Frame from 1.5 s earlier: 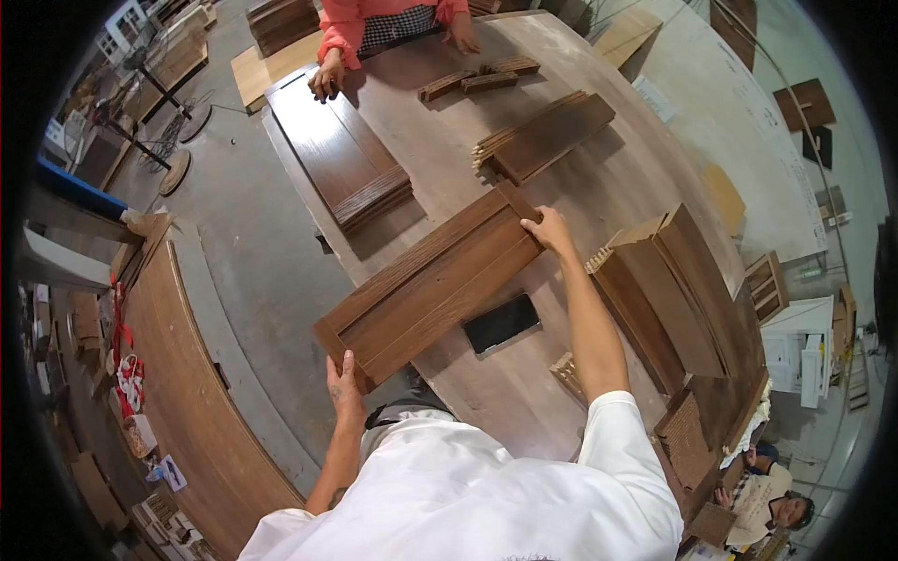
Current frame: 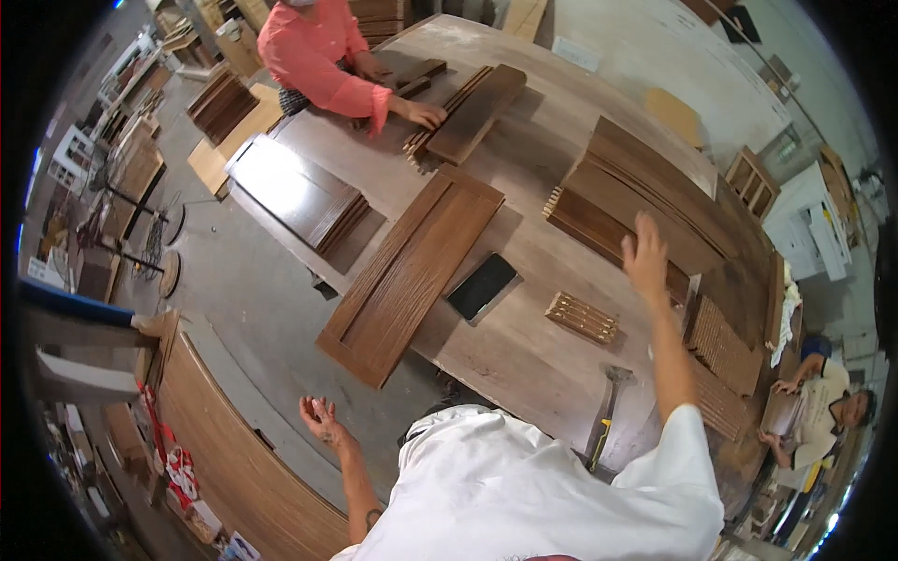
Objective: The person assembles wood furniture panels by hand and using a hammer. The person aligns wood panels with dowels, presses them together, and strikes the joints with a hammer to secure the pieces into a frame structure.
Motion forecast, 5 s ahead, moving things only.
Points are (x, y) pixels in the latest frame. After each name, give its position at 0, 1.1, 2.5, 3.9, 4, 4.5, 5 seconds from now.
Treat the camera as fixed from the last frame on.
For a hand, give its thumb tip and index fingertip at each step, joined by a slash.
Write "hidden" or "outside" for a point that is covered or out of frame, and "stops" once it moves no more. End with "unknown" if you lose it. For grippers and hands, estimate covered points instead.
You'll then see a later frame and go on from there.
thin dark wood panel: hidden hidden (765, 346) (337, 329) (331, 329) (304, 328) (291, 346)
left hand: (313, 401)/(304, 397) (332, 389)/(322, 378) (526, 312)/(524, 296) (336, 260)/(385, 308) (327, 265)/(374, 312) (326, 270)/(356, 316) (344, 313)/(386, 346)
right hand: (624, 242)/(641, 213) (625, 274)/(639, 254) (737, 367)/(740, 357) (680, 329)/(709, 341) (683, 332)/(711, 344) (681, 322)/(703, 340) (688, 329)/(714, 338)

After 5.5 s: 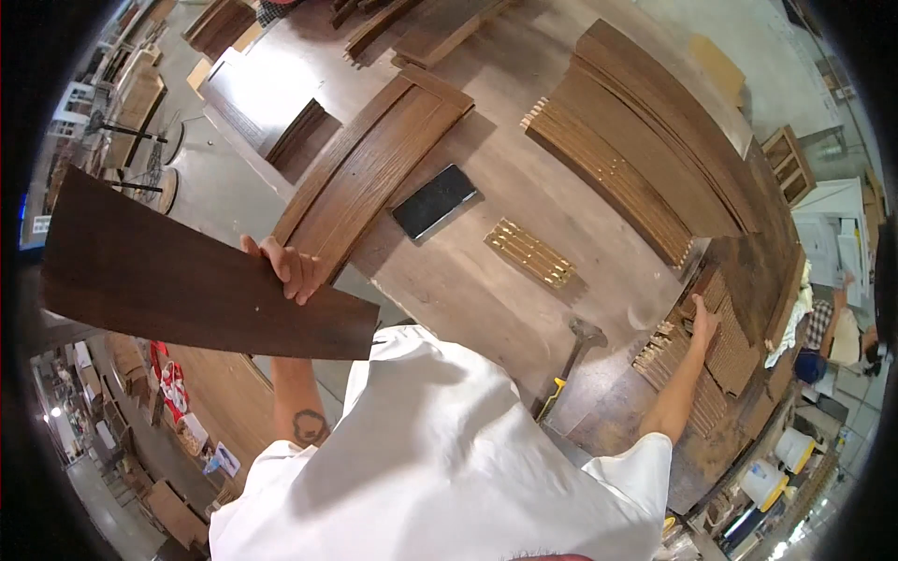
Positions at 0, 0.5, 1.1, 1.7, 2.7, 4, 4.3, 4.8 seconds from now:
thin dark wood panel: (203, 285) (255, 234) (474, 216) (499, 203) (514, 195) (502, 217) (504, 215) (479, 234)
bunch of short doweled rails: (706, 295) (592, 232) (547, 218) (548, 231) (549, 234) (528, 270) stops
left hand: (245, 242)/(281, 285) (324, 240)/(359, 248) (468, 200)/(478, 202) (523, 163)/(523, 183) (502, 160)/(516, 169) (489, 190)/(506, 200) (490, 190)/(508, 199) (470, 202)/(490, 209)
right hand: (696, 295)/(721, 311) (588, 277)/(623, 230) (558, 248)/(577, 199) (587, 244)/(597, 232) (588, 244)/(598, 232) (580, 283)/(585, 264) (578, 283)/(585, 265) (567, 300)/(579, 283)

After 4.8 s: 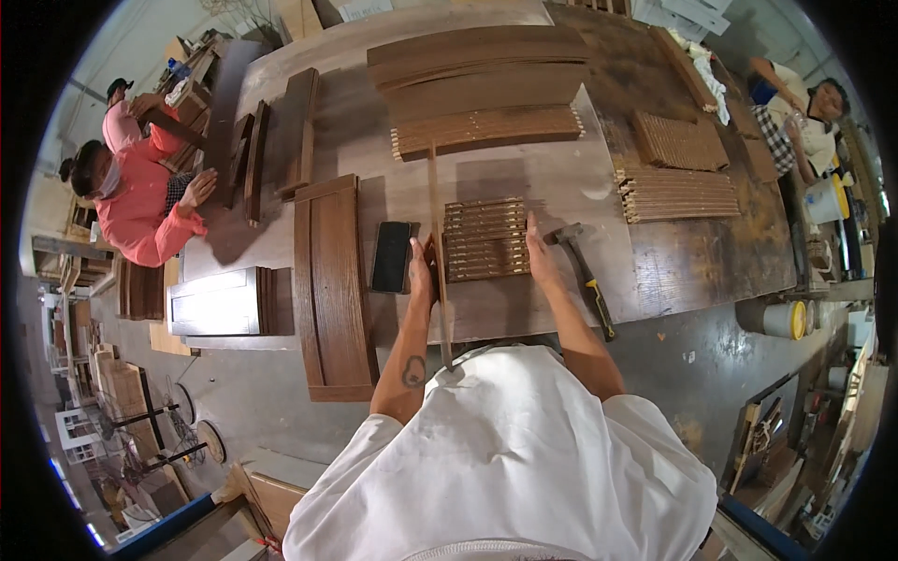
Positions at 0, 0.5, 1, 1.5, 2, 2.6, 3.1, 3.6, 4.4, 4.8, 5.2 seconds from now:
thin dark wood panel: (439, 252) (431, 249) (436, 239) (568, 183) (515, 178) (505, 184) (525, 187) (547, 219) (487, 258) (467, 250) (474, 245)
bunch of short doweled rails: (485, 238) (476, 237) (467, 235) stops
left hand: (411, 237)/(431, 231) (404, 242)/(424, 236) (406, 229)/(426, 224) (482, 227)/(478, 209) (472, 283)/(442, 263) (481, 278)/(448, 259) (479, 277)/(448, 260) (487, 282)/(446, 252) (452, 237)/(457, 228) (409, 161)/(398, 161) (428, 162)/(419, 165)

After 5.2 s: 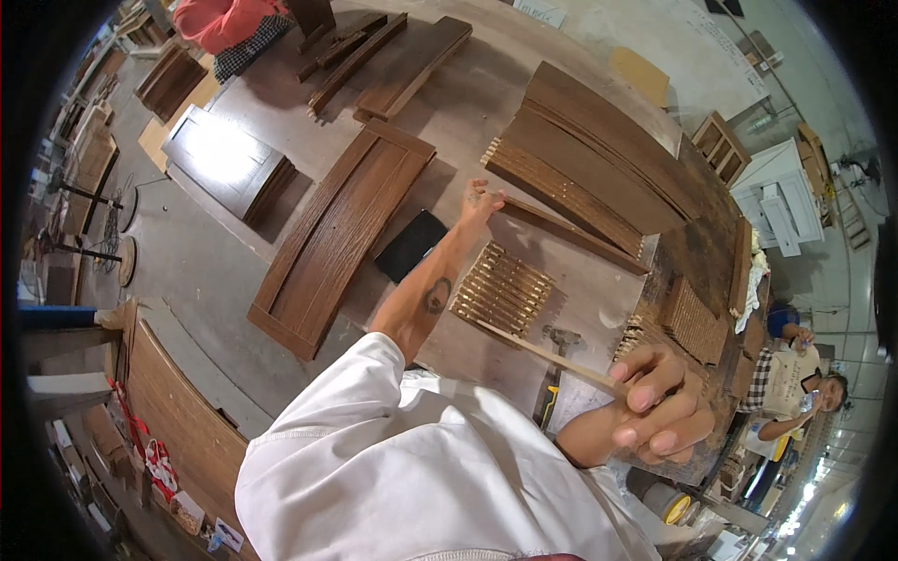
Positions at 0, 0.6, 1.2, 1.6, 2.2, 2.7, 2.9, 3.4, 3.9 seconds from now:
thin dark wood panel: (561, 360) (554, 384) (554, 365) (566, 361) (562, 355) (569, 350) (574, 344) (582, 332) (600, 321)
long doweled wooden stile: (568, 231) (562, 214) (378, 186) (375, 245) (378, 243) (411, 267) (435, 277) (483, 196) (439, 240)
left hand: (501, 188)/(490, 183) (520, 179)/(517, 166) (252, 57)/(297, 54) (269, 94)/(289, 107) (278, 91)/(293, 110) (367, 77)/(385, 99) (464, 128)/(465, 126) (589, 192)/(561, 175) (359, 105)/(404, 118)
right hand: (668, 449)/(654, 441) (670, 453)/(649, 426) (697, 432)/(671, 391) (715, 415)/(692, 383) (718, 407)/(690, 376) (719, 396)/(700, 378) (724, 385)/(708, 365) (728, 332)/(706, 274) (712, 328)/(694, 265)

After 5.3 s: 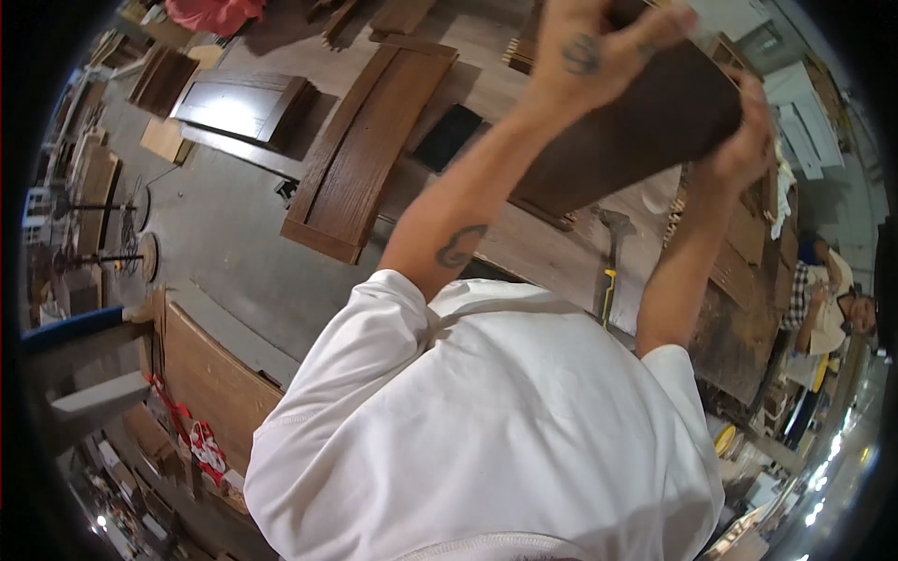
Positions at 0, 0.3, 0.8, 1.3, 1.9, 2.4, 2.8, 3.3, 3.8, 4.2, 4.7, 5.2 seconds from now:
thin dark wood panel: (624, 140) (637, 152) (655, 159) (634, 180) (615, 159) (656, 168) (680, 153) (665, 165) (675, 170) (669, 164) (667, 161) (630, 176)
long doweled wooden stile: (540, 140) (656, 30) (610, 155) (604, 181) (577, 160) (579, 151) (568, 165) (549, 172) (557, 174) (553, 172) (544, 177) (557, 170)
hammer with yellow-black handle: (612, 266) (612, 266) hidden hidden (630, 242) (675, 254) hidden hidden (827, 237) (855, 239) (837, 227) (874, 280)
left hand: (688, 13)/(666, 14) (712, 57)/(678, 27) (709, 50)/outside (724, 68)/outside (661, 13)/outside (693, 54)/(610, 13) (708, 61)/(621, 24) (714, 70)/(632, 34) (712, 69)/(632, 31) (706, 68)/(627, 31) (708, 73)/(622, 32) (677, 103)/(662, 56)
right hand: (744, 91)/(725, 68) (751, 110)/(728, 91) (702, 89)/(700, 74) (652, 108)/(652, 74) (586, 228)/(616, 202) (667, 227)/(665, 227) unknown

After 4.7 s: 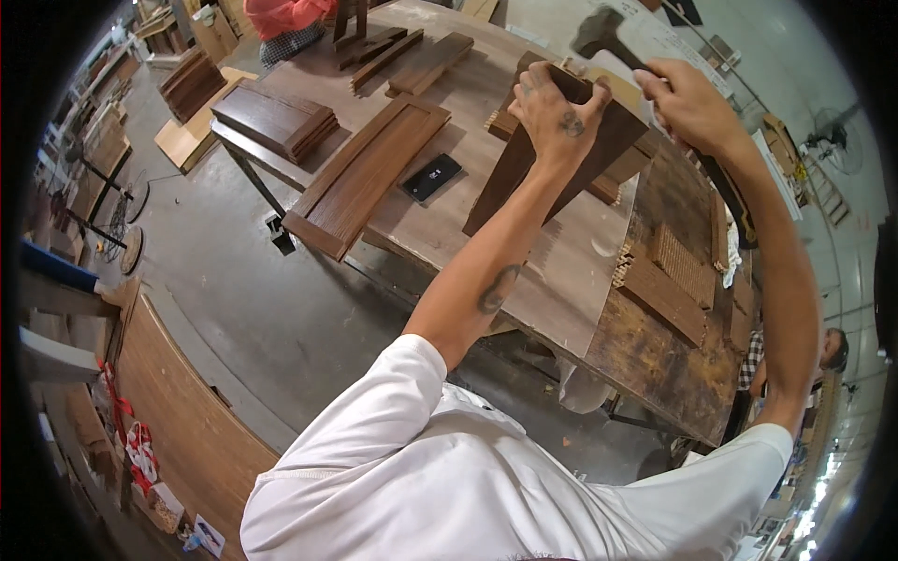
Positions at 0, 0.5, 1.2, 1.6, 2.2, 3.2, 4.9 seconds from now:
thin dark wood panel: (589, 154) (564, 165) (561, 164) (562, 168) (568, 168) (557, 146) (588, 127)
short grooved wooden rail: hidden (503, 249) (500, 248) (502, 250) (508, 248) (539, 249) (523, 218)
long doweled wooden stile: (505, 168) (514, 161) (512, 160) (514, 163) (526, 161) (530, 116) (555, 104)
hammer with yellow-black handle: (676, 112) (725, 129) (689, 123) (677, 125) (599, 277) (589, 318) (628, 228)
left hand: (610, 91)/(557, 75) (588, 109)/(582, 88) (579, 113)/(576, 94) (575, 115)/(571, 96) (593, 71)/(563, 63) (517, 61)/(511, 68) (566, 60)/(548, 70)
right hand: (644, 70)/(653, 89) (703, 96)/(701, 114) (661, 90)/(670, 101) (648, 95)/(658, 110) (592, 265)/(591, 268) (578, 289)/(586, 283) (683, 164)/(688, 160)

